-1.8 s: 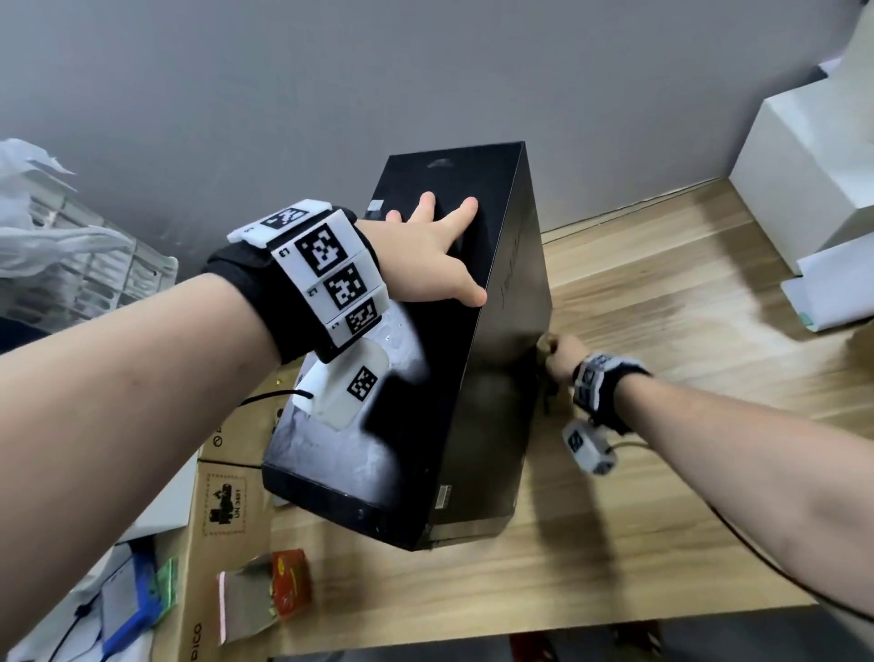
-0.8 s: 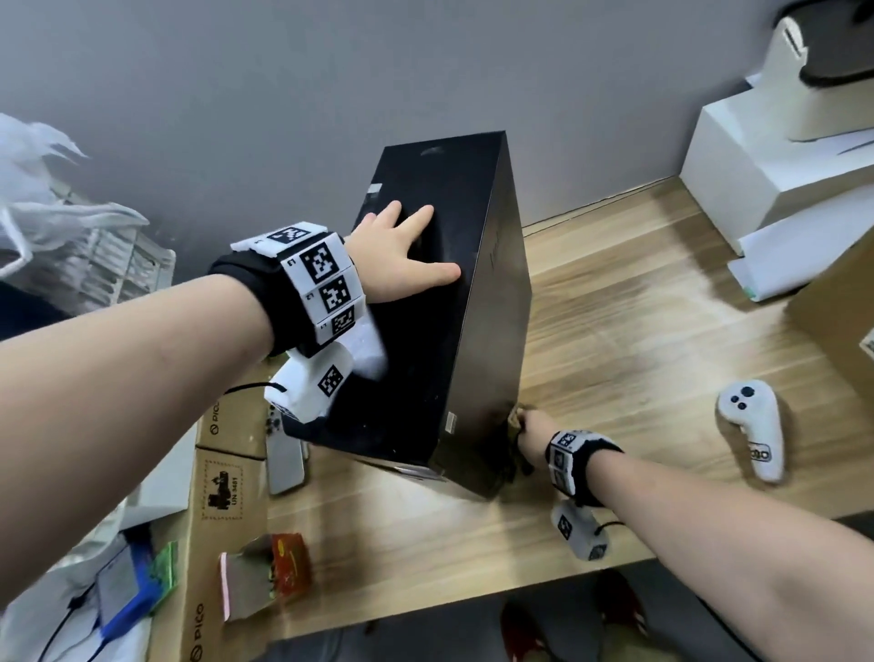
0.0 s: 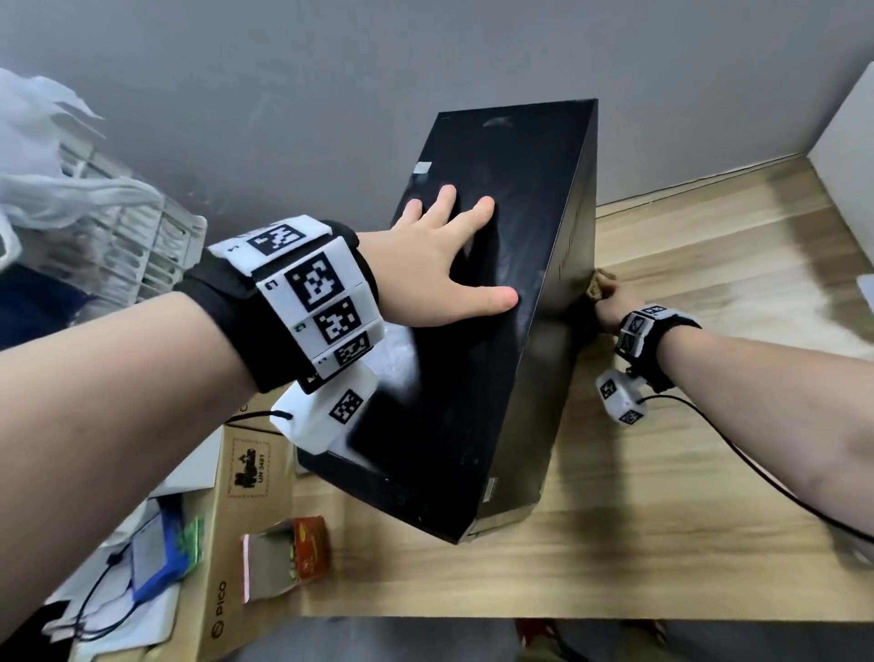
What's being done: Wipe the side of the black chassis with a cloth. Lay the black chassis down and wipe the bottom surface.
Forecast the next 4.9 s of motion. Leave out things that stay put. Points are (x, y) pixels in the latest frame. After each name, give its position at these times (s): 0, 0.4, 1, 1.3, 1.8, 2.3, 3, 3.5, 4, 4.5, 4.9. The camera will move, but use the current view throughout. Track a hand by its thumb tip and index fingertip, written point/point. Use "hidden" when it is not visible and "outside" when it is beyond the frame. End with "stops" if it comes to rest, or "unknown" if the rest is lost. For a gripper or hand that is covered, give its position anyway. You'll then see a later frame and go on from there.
black computer chassis: (471, 328) (466, 346) (420, 419) (413, 432) (460, 446) (626, 377) (623, 351) (581, 321) (574, 328) (554, 380) (567, 447)
olive-brown cloth: (598, 287) (589, 308) (507, 306) (474, 429) (557, 422) (866, 303) (806, 255) (746, 240) (681, 264) (654, 281) (644, 309)
left hand: (515, 297)/(491, 197) (517, 297)/(488, 197) (314, 398)/(306, 437) (336, 415)/(341, 441) (388, 432)/(383, 474) (753, 533)/(646, 497) (431, 171)/(409, 194) (477, 151)/(461, 163) (467, 163)/(431, 158) (395, 268)/(372, 260) (360, 372)/(355, 397)
right hand: (596, 304)/(595, 280) (584, 305)/(574, 294) (550, 310)/(497, 273) (413, 537)/(488, 395) (520, 556)/(554, 382) outside/(833, 294) (694, 338)/(807, 261) (730, 296)/(742, 255) (614, 381)/(661, 263) (650, 401)/(633, 285) (685, 411)/(631, 308)

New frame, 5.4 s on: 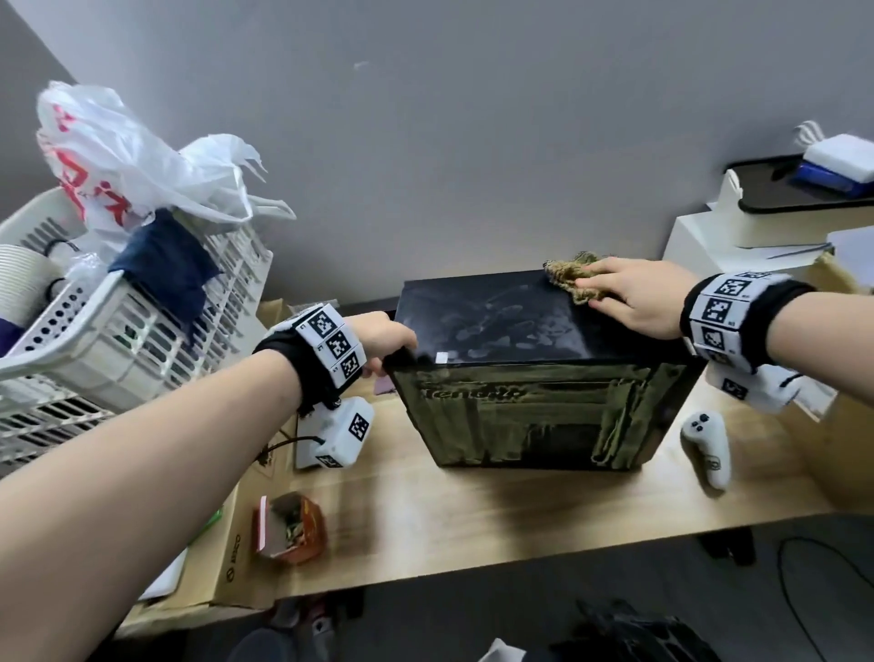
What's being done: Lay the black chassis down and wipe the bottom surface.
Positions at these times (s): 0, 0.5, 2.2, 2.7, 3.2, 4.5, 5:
black computer chassis: (535, 371) (535, 367) (542, 348) (544, 360) (545, 372) (536, 367) (536, 367)
olive-brown cloth: (571, 276) (656, 283) (576, 245) (569, 253) (563, 260) (434, 311) (431, 323)
left hand: (413, 351)/(401, 366) (412, 338)/(407, 342) (426, 287)/(436, 290) unknown
right hand: (588, 300)/(574, 282) (643, 297)/(663, 276) (588, 254)/(586, 255) unknown

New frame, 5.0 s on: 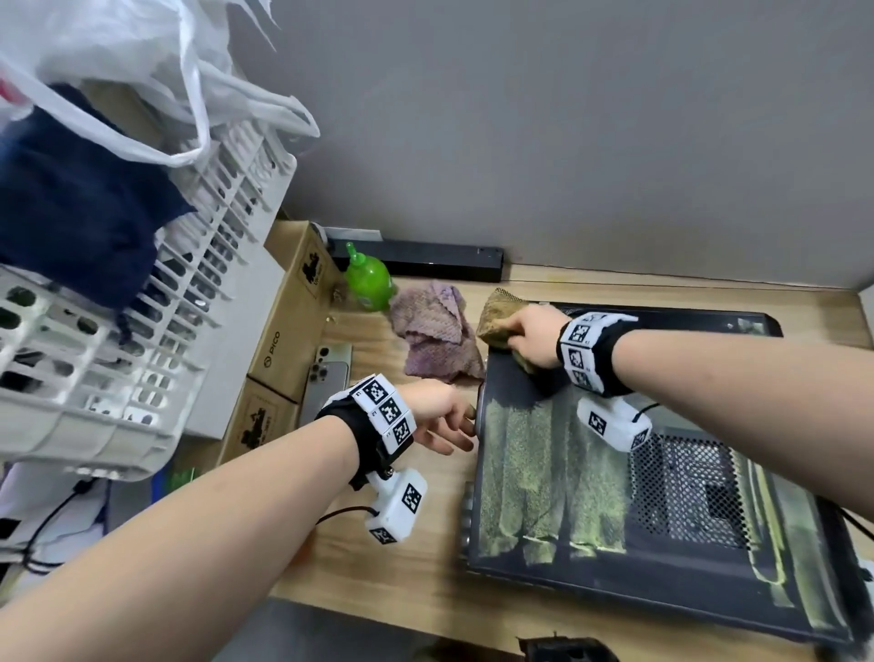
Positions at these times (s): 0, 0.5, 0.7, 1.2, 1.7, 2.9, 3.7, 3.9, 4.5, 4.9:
olive-brown cloth: (501, 321) (494, 488) (506, 434) (469, 511) (532, 543) (562, 365) (616, 369) (598, 477) (566, 355) (686, 338)
left hand: (445, 428)/(471, 423) (453, 445)/(469, 434) (449, 437)/(470, 409) (471, 445)/(482, 414) (485, 456)/(487, 413) (503, 483)/(501, 372) (507, 484)/(506, 370) (505, 486)/(505, 372) (507, 484)/(503, 383) (506, 482)/(503, 381)
right hand: (508, 340)/(491, 329) (516, 513)/(494, 517) (516, 451)/(490, 445) (487, 541)/(462, 553) (553, 577)/(560, 575) (574, 376)/(557, 365) (637, 376)/(618, 368) (613, 489)/(598, 482) (588, 386)/(575, 368) (702, 358)/(693, 353)

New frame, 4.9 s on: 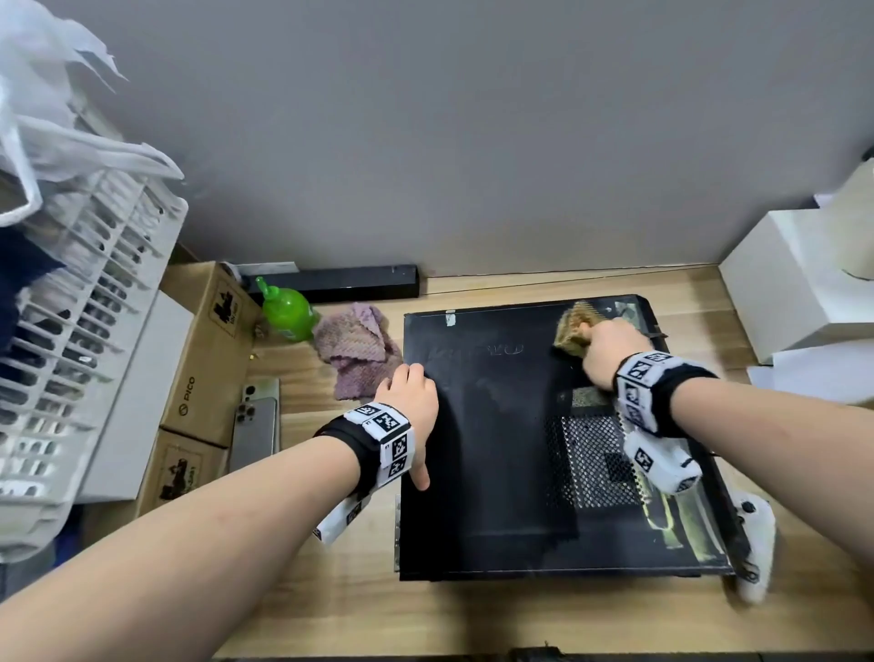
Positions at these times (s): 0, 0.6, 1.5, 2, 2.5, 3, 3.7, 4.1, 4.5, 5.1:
olive-brown cloth: (575, 328) (525, 395) (607, 379) (593, 303) (615, 401) (630, 314) (634, 368) (652, 501) (627, 545) (643, 518)
left hand: (429, 487)/(418, 392) (431, 489)/(419, 386) (471, 450)/(458, 343) (473, 450)/(453, 350) (476, 454)/(460, 364) (458, 467)/(453, 384) (457, 472)/(455, 392) (450, 483)/(454, 426) (444, 540)/(450, 440) (416, 546)/(450, 438)
right hand: (589, 342)/(584, 340) (541, 415)/(523, 398) (620, 386)/(606, 377) (610, 311)/(595, 307) (638, 408)/(612, 398) (649, 323)/(635, 313) (658, 382)/(639, 380) (687, 513)/(658, 513) (648, 565)/(615, 540) (669, 539)/(637, 520)

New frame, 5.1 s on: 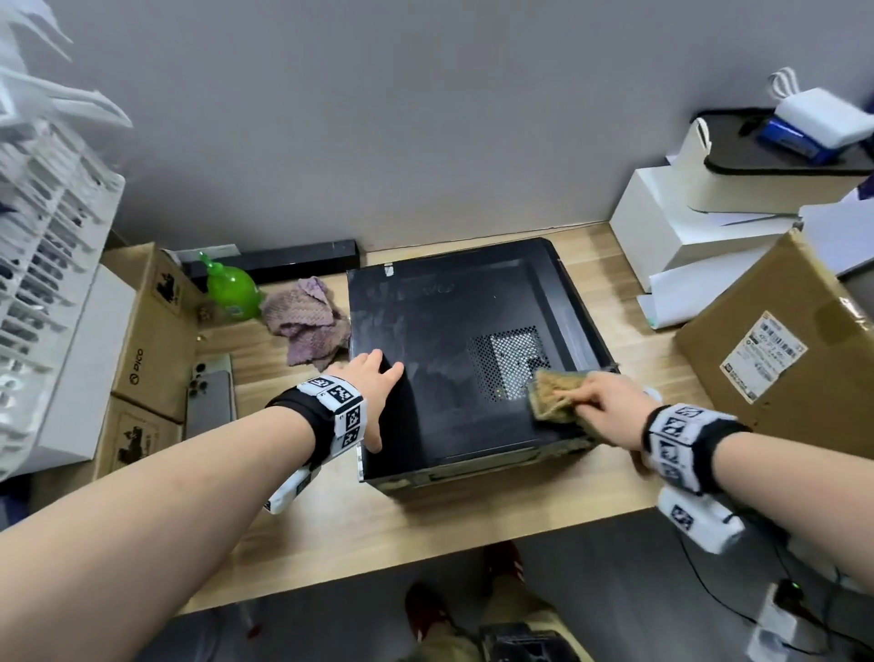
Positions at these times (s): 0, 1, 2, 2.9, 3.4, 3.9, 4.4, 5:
black computer chassis: (475, 362) (475, 362) (475, 362) (475, 362) (475, 362) (482, 358) (470, 317) (475, 320)
olive-brown cloth: (557, 396) (575, 423) (448, 350) (577, 402) (566, 421) (564, 424) (548, 370) (569, 399)
left hand: (376, 451)/(397, 363) (379, 453)/(396, 360) (378, 453)/(396, 354) (379, 459)/(396, 363) (386, 454)/(405, 368) (437, 469)/(430, 373) (433, 414)/(423, 334) (422, 394)/(402, 328)
right hand: (577, 406)/(553, 400) (593, 433)/(590, 439) (462, 362)/(448, 360) (603, 413)/(586, 408) (591, 424)/(570, 414) (584, 445)/(564, 426) (566, 381)/(552, 369) (572, 407)/(581, 404)

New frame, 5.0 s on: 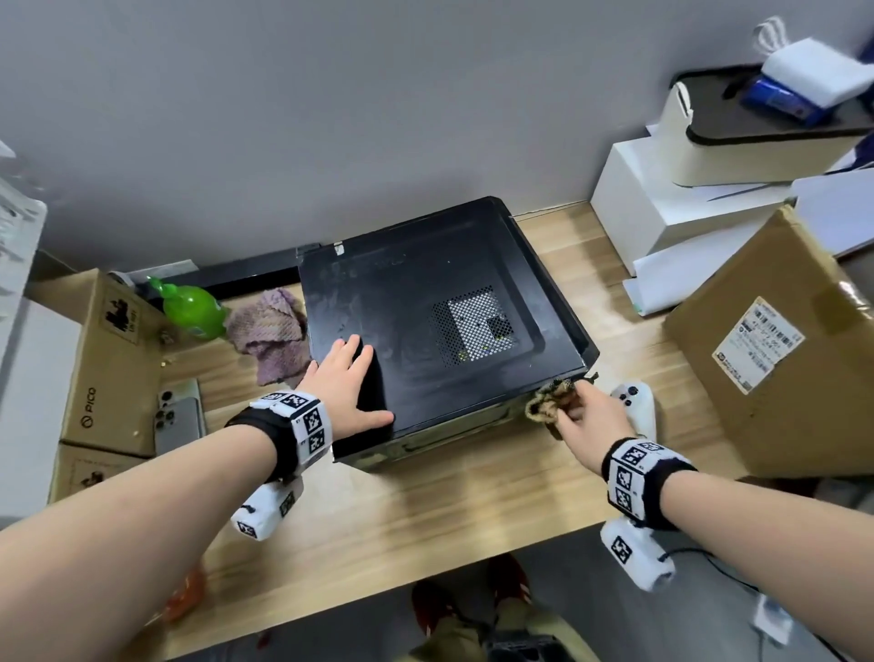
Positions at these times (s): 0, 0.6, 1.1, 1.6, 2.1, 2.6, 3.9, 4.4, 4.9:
olive-brown cloth: (550, 405) (484, 429) (442, 445) (399, 438) (471, 423) (463, 431) (364, 475) (363, 480) (362, 485)
left hand: (393, 414)/(367, 342) (391, 415)/(367, 344) (391, 415)/(367, 345) (391, 414)/(368, 345) (387, 414)/(366, 346) (349, 428)/(355, 380) (310, 442)/(356, 382) stops
right hand: (554, 414)/(563, 411) (495, 432)/(507, 435) (451, 447)/(474, 460) (415, 446)/(423, 452) (485, 432)/(492, 436) (469, 436)/(490, 451) (369, 478)/(382, 489) (372, 478)/(378, 488) (354, 476)/(360, 488)

